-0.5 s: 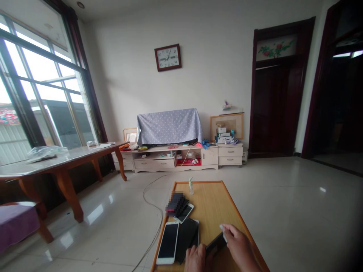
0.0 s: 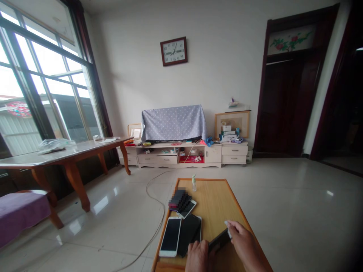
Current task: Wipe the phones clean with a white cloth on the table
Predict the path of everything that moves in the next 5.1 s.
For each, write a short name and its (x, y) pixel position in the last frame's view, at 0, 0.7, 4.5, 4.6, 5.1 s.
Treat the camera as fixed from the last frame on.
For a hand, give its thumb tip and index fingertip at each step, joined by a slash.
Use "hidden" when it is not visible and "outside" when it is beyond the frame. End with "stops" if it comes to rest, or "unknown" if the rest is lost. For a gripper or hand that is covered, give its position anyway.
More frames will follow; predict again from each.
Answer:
black smartphone: (220, 241) (220, 242) hidden (208, 227) (213, 229)
small white cloth: (228, 227) (229, 227) (217, 236) (215, 239) (210, 236)
right hand: (225, 228)/(221, 228) (227, 226)/(224, 225) (219, 229)/(222, 240) (214, 235)/(218, 245) (215, 242)/(212, 244)

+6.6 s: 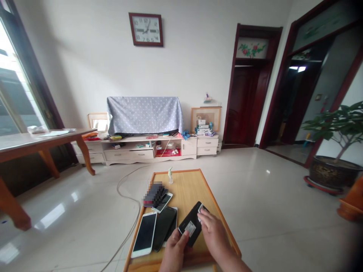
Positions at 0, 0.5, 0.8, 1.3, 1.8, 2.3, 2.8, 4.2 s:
small white cloth: (201, 210) (203, 209) (192, 210) (198, 205) (199, 207) (207, 209) (193, 232) (198, 202)
left hand: (189, 232)/(191, 230) (189, 233)/(191, 231) (188, 233)/(191, 229) (190, 236)/(192, 231) (186, 232)/(188, 230) (185, 231)/(187, 229) (185, 230)/(187, 228) (187, 232)/(195, 242)
right hand: (204, 221)/(197, 215) (201, 221)/(197, 212) (191, 227)/(188, 216) (193, 221)/(192, 209) (194, 223)/(194, 211) (205, 210)/(205, 202) (190, 229)/(189, 237) (201, 213)/(199, 202)

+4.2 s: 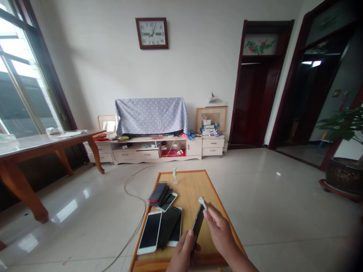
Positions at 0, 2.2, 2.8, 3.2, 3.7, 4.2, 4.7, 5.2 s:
small white cloth: (202, 202) (199, 229) (198, 221) (192, 229) (195, 222) (198, 214) (200, 212) (206, 216)
right hand: (206, 213)/(204, 203) (202, 236)/(199, 224) (196, 232)/(195, 219) (192, 242)/(188, 230) (194, 237)/(190, 226) (196, 227)/(193, 217) (198, 225)/(196, 215) (205, 232)/(201, 222)

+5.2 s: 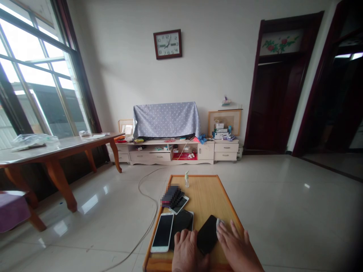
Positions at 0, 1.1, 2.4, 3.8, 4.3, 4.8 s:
small white cloth: (218, 224) (209, 240) (209, 226) (214, 237) (217, 236) (206, 237)
left hand: (207, 257)/(200, 238) (205, 252)/(198, 229) (205, 253)/(199, 230) (208, 258)/(200, 240) (208, 259)/(200, 240) (202, 252)/(199, 239)
right hand: (217, 240)/(214, 229) (211, 248)/(203, 244) (208, 240)/(205, 229) (211, 251)/(209, 241) (214, 251)/(210, 241) (205, 245)/(203, 239)

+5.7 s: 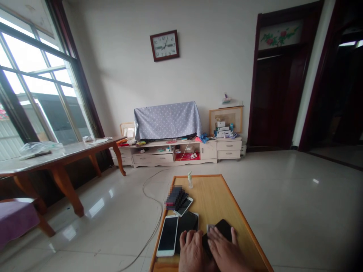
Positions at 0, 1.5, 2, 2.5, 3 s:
small white cloth: (210, 229) (225, 224) (231, 227) (208, 236) (213, 244)
left hand: (211, 253)/(205, 236) (215, 259)/(206, 236) (216, 260)/(207, 238) (207, 249)/(205, 234) (209, 253)/(204, 235)
right hand: (210, 242)/(206, 233) (223, 237)/(220, 227) (226, 242)/(223, 233) (206, 249)/(201, 241) (213, 257)/(206, 249)

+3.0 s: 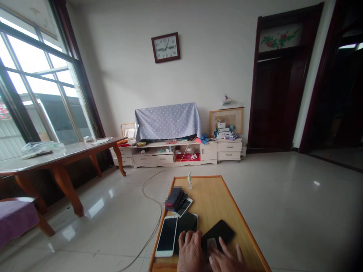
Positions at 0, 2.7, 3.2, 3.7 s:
small white cloth: (212, 244) (212, 230) (206, 238) (207, 232)
left hand: (207, 253)/(203, 235) (202, 245)/(202, 241) (202, 250)/(200, 236) (200, 248)/(200, 233)
right hand: (212, 257)/(205, 250) (206, 245)/(204, 234) (203, 254)/(202, 242) (205, 242)/(205, 232)

